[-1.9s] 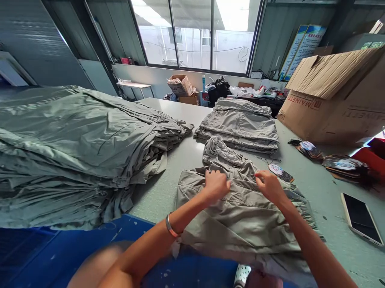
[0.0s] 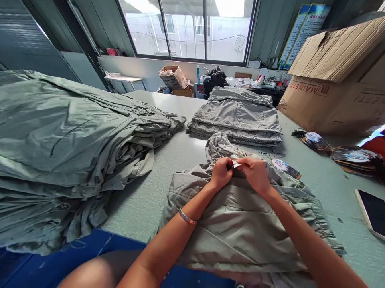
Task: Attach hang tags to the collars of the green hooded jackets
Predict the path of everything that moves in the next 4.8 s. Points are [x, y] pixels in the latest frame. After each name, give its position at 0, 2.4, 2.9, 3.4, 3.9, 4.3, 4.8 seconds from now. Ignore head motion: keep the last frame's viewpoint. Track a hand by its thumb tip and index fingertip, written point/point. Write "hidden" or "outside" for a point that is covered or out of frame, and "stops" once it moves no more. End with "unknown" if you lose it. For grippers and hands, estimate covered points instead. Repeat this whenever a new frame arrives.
green hooded jacket: [241, 208] [235, 212] [243, 221] stops
forest-print hang tag with string: [286, 168] hidden [255, 191] [250, 202] [248, 208] [248, 210] [250, 204]
left hand: [232, 169]/[232, 169] [262, 193]/[269, 192] [245, 175]/[245, 175] [246, 180]/[244, 182] [246, 189]/[246, 194] [245, 191]/[240, 197] [246, 186]/[246, 183]

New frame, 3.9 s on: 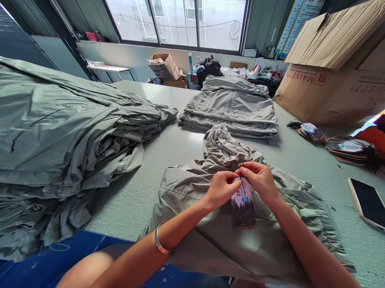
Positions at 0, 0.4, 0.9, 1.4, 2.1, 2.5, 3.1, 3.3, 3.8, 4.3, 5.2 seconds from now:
green hooded jacket: [238, 214] [238, 214] [238, 214] [239, 212] [239, 211] [238, 211] [241, 211] [245, 212] [243, 211] stops
forest-print hang tag with string: [242, 203] [243, 205] [245, 199] [250, 197] [247, 197] [247, 198] [245, 193] [247, 184] [245, 181] [243, 180] [247, 181]
left hand: [242, 182]/[241, 188] [240, 184]/[235, 191] [241, 179]/[242, 177] [229, 161]/[231, 160] [230, 165]/[232, 166] [231, 164]/[231, 171] [234, 155]/[235, 159] [237, 149]/[237, 154] [239, 144]/[239, 152] [239, 148]/[242, 152] [245, 155]/[249, 148]
right hand: [239, 167]/[239, 167] [241, 165]/[241, 165] [244, 163]/[245, 162] [243, 165]/[245, 167] [236, 173]/[243, 175] [236, 172]/[238, 175] [242, 162]/[238, 169] [245, 158]/[240, 161] [241, 154]/[238, 149] [241, 157]/[237, 158] [248, 154]/[247, 159]

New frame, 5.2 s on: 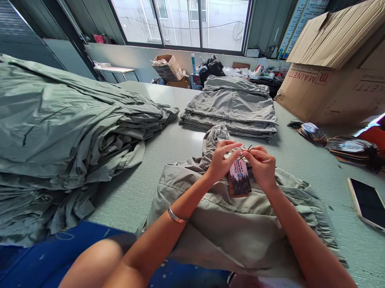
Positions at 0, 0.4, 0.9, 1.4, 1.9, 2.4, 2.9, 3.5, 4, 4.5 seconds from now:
left hand: [241, 152]/[245, 146] [245, 158]/[246, 160] [240, 157]/[242, 162] [237, 159]/[240, 162] [236, 161]/[235, 167] [236, 161]/[232, 166] [236, 161]/[233, 166] [238, 161]/[236, 166] stops
right hand: [244, 152]/[243, 156] [247, 152]/[249, 159] [254, 149]/[255, 151] [254, 151]/[256, 154] [254, 154]/[255, 149] [248, 165]/[244, 165] [245, 174]/[244, 177] [246, 176]/[250, 179] [246, 170]/[243, 170] [239, 164]/[237, 161]

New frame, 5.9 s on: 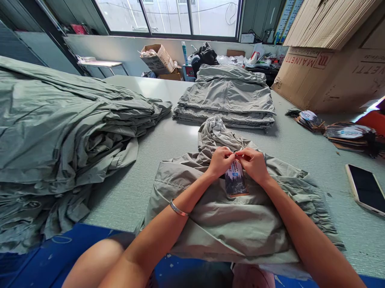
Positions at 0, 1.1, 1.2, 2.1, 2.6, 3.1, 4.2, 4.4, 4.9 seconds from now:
left hand: [233, 155]/[235, 161] [236, 153]/[237, 160] [236, 153]/[237, 160] [236, 154]/[236, 161] [234, 154]/[237, 158] [234, 152]/[235, 153] [235, 150]/[237, 152] stops
right hand: [238, 156]/[233, 156] [237, 152]/[236, 154] [238, 152]/[236, 154] [238, 152]/[237, 153] [237, 152]/[239, 153] [235, 153]/[236, 154] [238, 152]/[242, 159] stops

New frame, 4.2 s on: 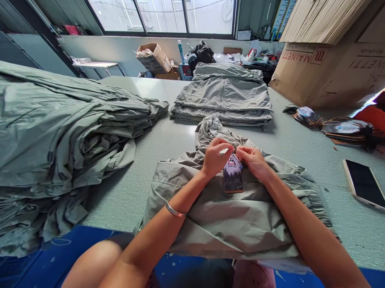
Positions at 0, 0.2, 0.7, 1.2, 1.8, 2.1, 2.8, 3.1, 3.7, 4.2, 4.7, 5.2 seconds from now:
right hand: [235, 150]/[239, 157] [235, 151]/[239, 158] [235, 152]/[238, 157] [234, 153]/[234, 155] [235, 153]/[236, 157] [235, 152]/[237, 156] [235, 152]/[236, 156] [232, 156]/[231, 154] [230, 160]/[232, 161] [229, 163]/[232, 165] [230, 155]/[231, 154] [233, 152]/[235, 151]

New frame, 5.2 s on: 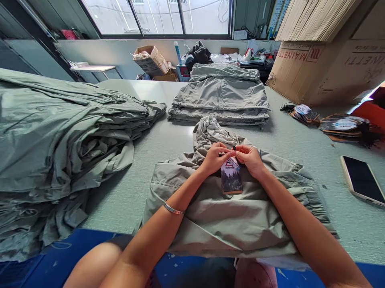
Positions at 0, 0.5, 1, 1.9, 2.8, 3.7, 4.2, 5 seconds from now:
left hand: [235, 153]/[234, 155] [235, 155]/[234, 159] [233, 156]/[235, 160] [233, 152]/[232, 157] [235, 155]/[234, 162] [235, 156]/[229, 166] [235, 156]/[231, 165] [234, 154]/[232, 159]
right hand: [230, 152]/[233, 151] [231, 151]/[231, 151] [234, 148]/[234, 149] [238, 144]/[239, 148] [238, 141]/[238, 156] [235, 149]/[247, 157] [238, 148]/[246, 157] [236, 153]/[238, 160]

